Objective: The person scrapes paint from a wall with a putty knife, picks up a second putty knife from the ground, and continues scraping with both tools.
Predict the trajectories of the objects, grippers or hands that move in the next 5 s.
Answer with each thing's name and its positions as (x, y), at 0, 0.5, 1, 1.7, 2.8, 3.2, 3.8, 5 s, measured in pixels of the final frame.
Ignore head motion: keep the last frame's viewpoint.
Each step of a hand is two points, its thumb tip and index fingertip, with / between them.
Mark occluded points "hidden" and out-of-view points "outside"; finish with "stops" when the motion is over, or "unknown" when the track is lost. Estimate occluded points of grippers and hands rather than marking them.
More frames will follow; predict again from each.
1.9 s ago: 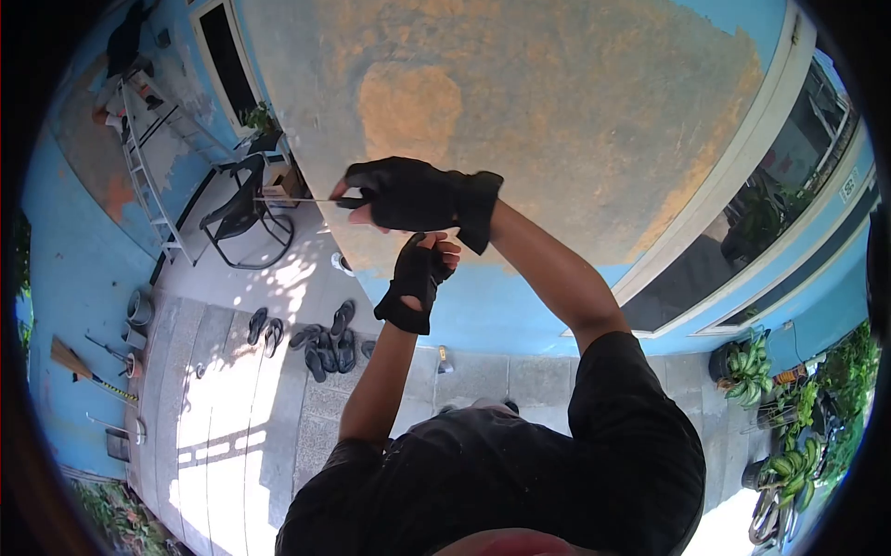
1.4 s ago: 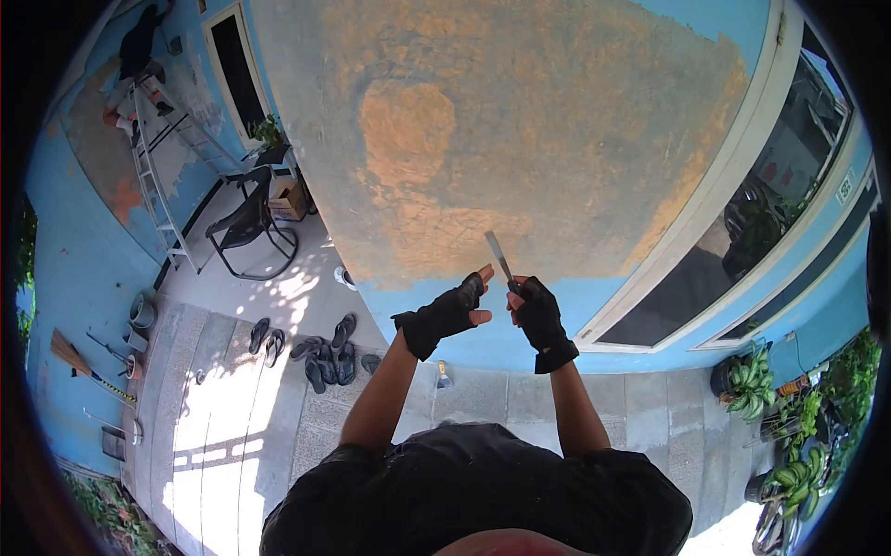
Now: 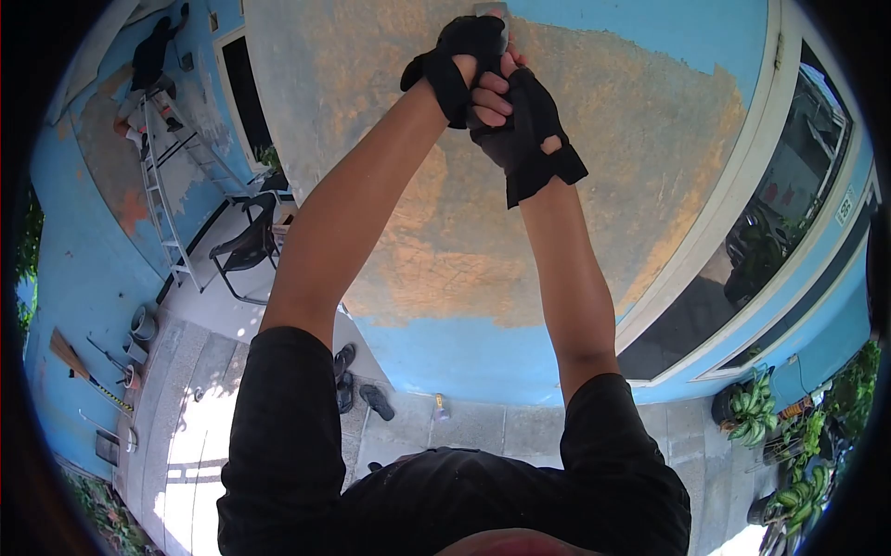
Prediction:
metal putty knife with black handle: (497, 49) (501, 51) (507, 51) (509, 21) (497, 32) (519, 230) (556, 391) (541, 380)
left hand: (503, 21)/(511, 52) (503, 18)/(518, 46) (502, 24)/(510, 55) outside/(509, 32) (484, 7)/(492, 34) (492, 176)/(494, 193) (520, 363)/(522, 367) (464, 387)/(470, 386)
right hand: (510, 57)/(513, 56) (511, 54)/(511, 51) (517, 54)/(517, 67) (517, 33)/(519, 45) (509, 36)/(508, 38) (531, 240)/(526, 239) (570, 400)/(565, 401) (548, 391)/(543, 390)

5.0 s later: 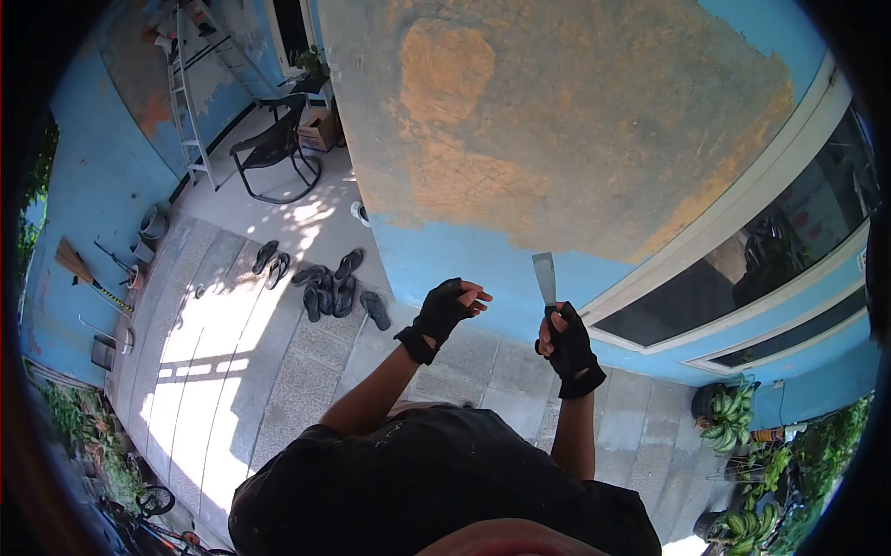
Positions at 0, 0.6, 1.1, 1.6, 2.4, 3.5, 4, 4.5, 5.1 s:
metal putty knife with black handle: (550, 299) (431, 278) (433, 290) (492, 381) (497, 430) (406, 259) (441, 202) (450, 205) (507, 57)
left hand: (472, 290)/(478, 290) (361, 270)/(370, 272) (366, 281)/(375, 284) (402, 338)/(411, 340) (398, 367)/(400, 371) (350, 240)/(359, 242) (381, 192)/(393, 193) (403, 194)/(414, 198) (495, 42)/(533, 62)
right hand: (555, 312)/(550, 310) (435, 288)/(432, 286) (435, 304)/(434, 302) (490, 395)/(489, 393) (494, 446)/(496, 439) (407, 271)/(403, 272) (441, 214)/(439, 213) (452, 217)/(450, 215) (509, 78)/(508, 56)

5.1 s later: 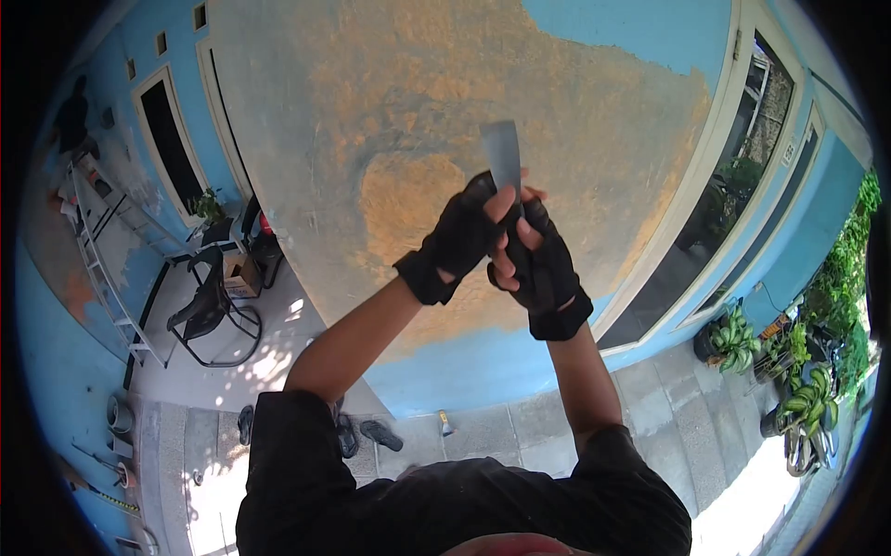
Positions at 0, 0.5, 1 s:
metal putty knife with black handle: (511, 192) (536, 66) (549, 58)
left hand: (505, 183)/(525, 184) (534, 32)/(546, 58) (543, 38)/(550, 53)
right hand: (528, 220)/(508, 188) (560, 78)/(566, 78) (570, 74)/(575, 65)

